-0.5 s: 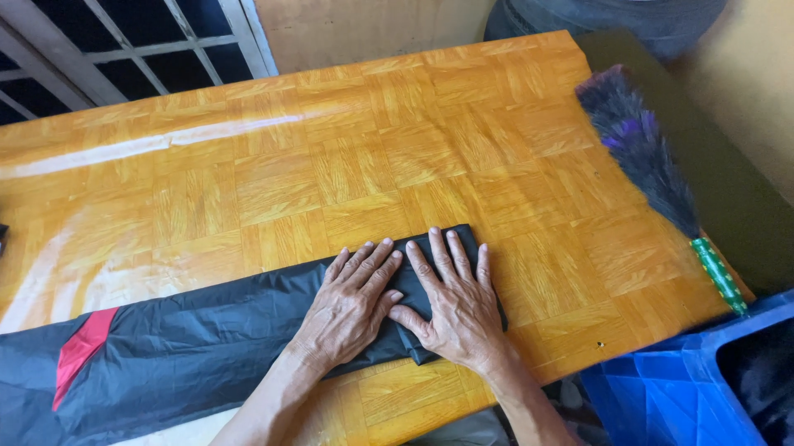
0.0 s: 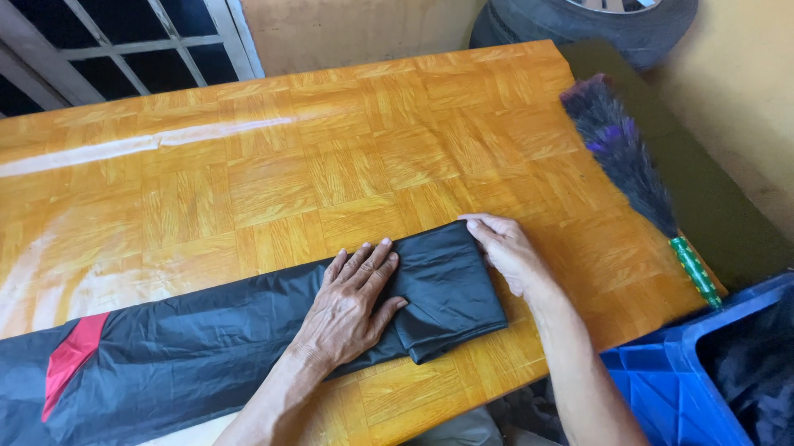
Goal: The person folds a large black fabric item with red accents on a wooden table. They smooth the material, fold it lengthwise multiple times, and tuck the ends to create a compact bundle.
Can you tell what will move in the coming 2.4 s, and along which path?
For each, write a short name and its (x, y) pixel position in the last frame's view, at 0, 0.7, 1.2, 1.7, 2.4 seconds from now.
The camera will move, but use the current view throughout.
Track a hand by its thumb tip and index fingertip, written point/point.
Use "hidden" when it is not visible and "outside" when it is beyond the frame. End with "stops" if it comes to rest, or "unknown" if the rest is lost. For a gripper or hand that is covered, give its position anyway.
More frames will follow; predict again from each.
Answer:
left hand: (405, 301)/(398, 256) (414, 320)/(401, 258) (412, 319)/(400, 258) (407, 314)/(397, 257) (406, 315)/(395, 258)
right hand: (466, 223)/(457, 214) (457, 220)/(457, 212) (471, 282)/(467, 274) (432, 385)/(420, 362) (415, 376)/(416, 355)

